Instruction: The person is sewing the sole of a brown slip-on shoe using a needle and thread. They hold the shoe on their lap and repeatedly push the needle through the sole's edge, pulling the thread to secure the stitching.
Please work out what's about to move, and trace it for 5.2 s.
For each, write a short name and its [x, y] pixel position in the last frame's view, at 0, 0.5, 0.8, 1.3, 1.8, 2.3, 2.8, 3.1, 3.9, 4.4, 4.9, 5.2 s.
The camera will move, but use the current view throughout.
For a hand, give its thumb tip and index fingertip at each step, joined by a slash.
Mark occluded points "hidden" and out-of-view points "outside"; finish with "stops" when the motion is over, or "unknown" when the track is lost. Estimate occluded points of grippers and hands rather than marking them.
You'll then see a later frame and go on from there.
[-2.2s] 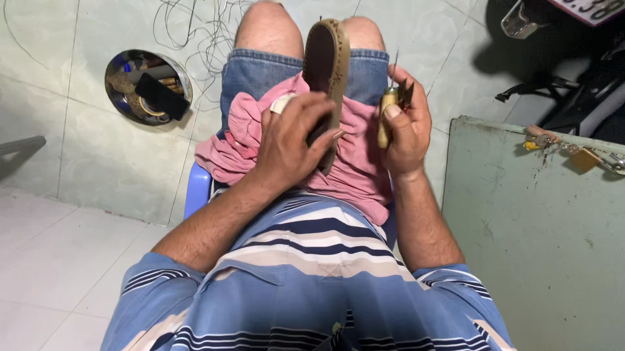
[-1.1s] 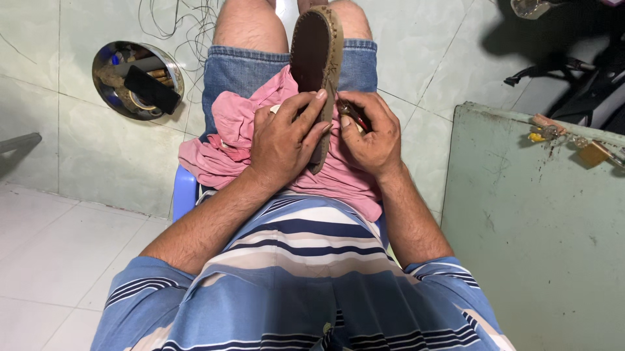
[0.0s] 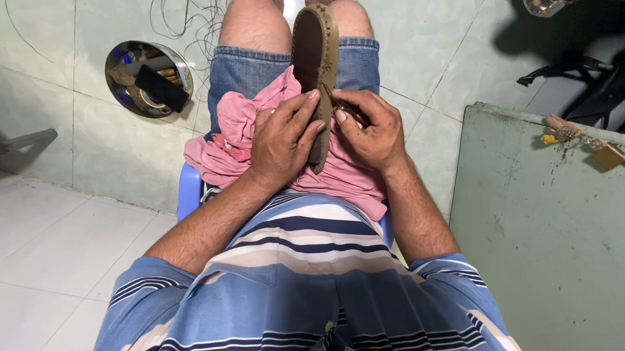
brown slip-on shoe: [318, 78] [319, 78] [318, 77] [321, 71] [314, 87] [306, 91] [305, 89] [304, 89] [303, 90] [296, 91] [303, 93] [298, 96]
red thread snips: [350, 109] [353, 103] [344, 97] [352, 96] [366, 109] [352, 99] [345, 97] [339, 95] [338, 97] [335, 103] [345, 108] [340, 107]
left hand: [323, 122]/[319, 92] [324, 123]/[319, 91] [322, 123]/[318, 91] [336, 123]/[337, 90] [312, 42]/[304, 8] [318, 39]/[305, 27] [316, 41]/[305, 23] [314, 41]/[299, 22] [311, 41]/[298, 22] [305, 41]/[298, 33] [308, 33]/[311, 35] [307, 30]/[299, 46]
right hand: [338, 112]/[334, 93] [347, 111]/[337, 85] [339, 103]/[326, 79] [350, 106]/[339, 80] [353, 111]/[347, 88] [344, 106]/[336, 84] [340, 104]/[330, 80] [340, 103]/[327, 82] [338, 104]/[325, 81] [328, 99]/[318, 83] [327, 105]/[328, 94] [329, 102]/[330, 95]

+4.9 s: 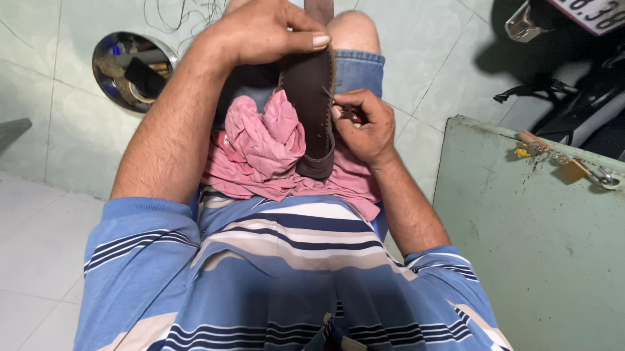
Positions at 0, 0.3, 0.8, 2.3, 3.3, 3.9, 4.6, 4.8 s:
red thread snips: [352, 114] [347, 113] [351, 112] [354, 100] [369, 90] [351, 105] [370, 102] [371, 101]
left hand: [323, 41]/[323, 43] [323, 38]/[312, 53] [324, 34]/[286, 54] [327, 36]/[337, 42] [332, 34]/[342, 36] [322, 30]/[320, 36] [305, 17]/[295, 22] [331, 79]/[336, 64]
right hand: [335, 110]/[337, 99] [337, 107]/[338, 100] [340, 105]/[341, 102] [343, 93]/[348, 100] [360, 86]/[363, 85] [337, 117]/[344, 88] [355, 99]/[362, 75] [355, 99]/[360, 79]

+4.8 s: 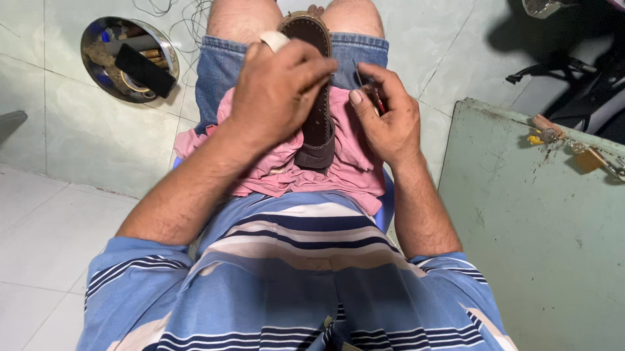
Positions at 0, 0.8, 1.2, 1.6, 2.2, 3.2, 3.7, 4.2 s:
brown slip-on shoe: [318, 98] [318, 98] [318, 98] [318, 98] [306, 91] [310, 88] stops
wooden-handled awl: hidden [360, 129] [334, 137] [301, 117] hidden hidden [264, 69] [265, 55]
red thread snips: [372, 97] [361, 114] [340, 125] [366, 105] [348, 78] [382, 81] [355, 90] [368, 94]
left hand: [327, 74]/[333, 57] [312, 69]/[309, 62] [315, 120]/[322, 99] [284, 93]/[302, 97] [292, 53]/[274, 15] [292, 52]/[284, 20] [290, 52]/[287, 26] [309, 48]/outside
right hand: [354, 95]/[360, 72] [342, 122]/[352, 90] [314, 141]/[335, 96] [348, 114]/[361, 82] [343, 87]/[346, 64] [359, 87]/[365, 64] [339, 90]/[341, 80] [349, 96]/[358, 76]

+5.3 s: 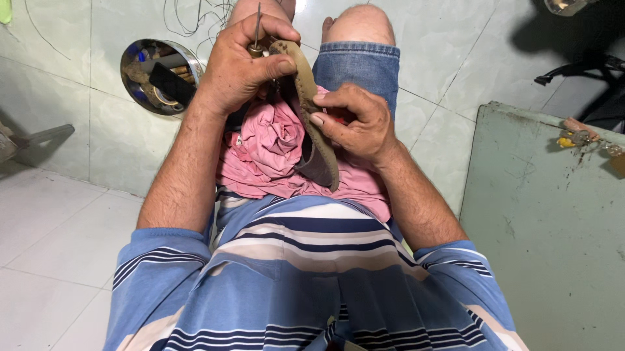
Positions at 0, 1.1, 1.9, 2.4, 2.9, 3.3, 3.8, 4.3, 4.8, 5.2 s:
brown slip-on shoe: [308, 112] [317, 107] [320, 106] [322, 108] [325, 108] [324, 120] [324, 120] [322, 110] [329, 109] [330, 109]
wooden-handled awl: [257, 49] [285, 35] [288, 34] [288, 31] [290, 35] [318, 134] [373, 128] [360, 138] stops
red thread snips: [339, 114] [346, 92] [367, 97] [379, 95] [364, 132] [353, 160] [339, 193] stops
left hand: [297, 63]/[291, 38] [328, 48]/[322, 30] [326, 40]/[324, 27] [328, 36]/[324, 27] [330, 38]/[322, 33] [311, 78]/[351, 63] [326, 81]/[322, 15] [330, 108]/[337, 19] stops
right hand: [314, 116]/[319, 101] [341, 95]/[341, 84] [355, 103]/[358, 81] [363, 103]/[368, 84] [332, 195]/[328, 184] [345, 171]/[352, 144] [371, 140]/[368, 108] [349, 123]/[347, 103] [349, 124]/[347, 104] [348, 119]/[348, 99]

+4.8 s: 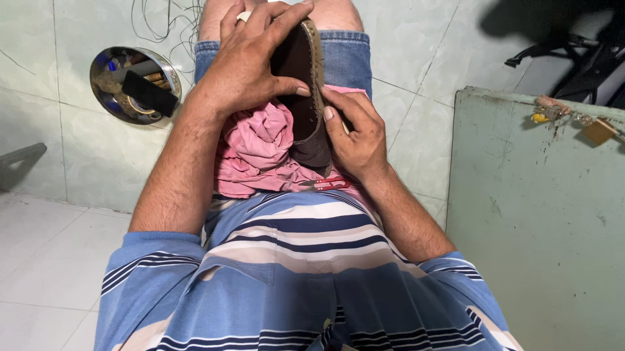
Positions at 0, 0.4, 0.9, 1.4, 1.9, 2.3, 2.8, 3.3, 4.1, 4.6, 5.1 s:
wooden-handled awl: [343, 123] [338, 123] [337, 122] [331, 99] [342, 94] [341, 91] [377, 83] [382, 76] [344, 77] [360, 90] [362, 67]
left hand: [309, 95]/[308, 4] [313, 95]/[309, 3] [311, 96]/[302, 8] [314, 94]/[294, 5] [317, 96]/[293, 6] [316, 93]/[296, 10] [314, 102]/[295, 13] [315, 101]/[295, 13] [311, 98]/[288, 13] [311, 98]/[289, 10] [305, 88]/[290, 24]
right hand: [329, 110]/[325, 90] [327, 105]/[325, 85] [326, 106]/[326, 87] [320, 88]/[323, 80] [318, 82]/[329, 87] [313, 78]/[327, 87] [382, 39]/[382, 54] [361, 72]/[363, 65] [340, 78]/[338, 59] [335, 80]/[336, 71] [340, 59]/[345, 43]

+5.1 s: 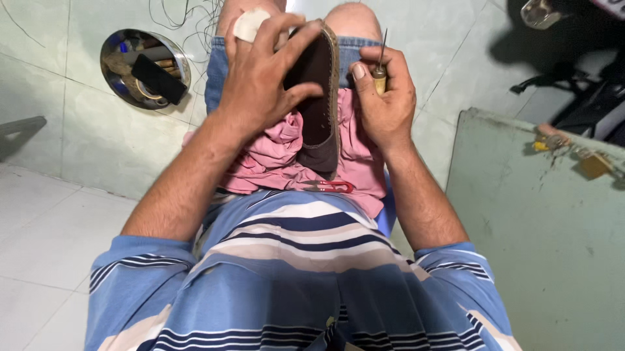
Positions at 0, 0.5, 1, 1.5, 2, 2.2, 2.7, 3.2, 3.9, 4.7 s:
wooden-handled awl: [379, 75] [369, 85] [368, 86] [369, 86] [368, 85] [372, 81] [364, 74] [408, 52] [347, 75] [392, 74]
left hand: [319, 89]/[313, 25] [324, 84]/[327, 72] [306, 81]/[311, 69] [321, 86]/[322, 78] [316, 81]/[311, 87] [305, 63]/[308, 57] [311, 62]/[313, 7] [312, 56]/[308, 12] stops
right hand: [358, 64]/[364, 49] [352, 75]/[355, 59] [350, 75]/[353, 59] [349, 75]/[353, 60] [349, 74]/[353, 59] [364, 79]/[360, 53] [343, 71]/[350, 50] [384, 54]/[387, 35] [337, 74]/[336, 51] [371, 63]/[375, 46]

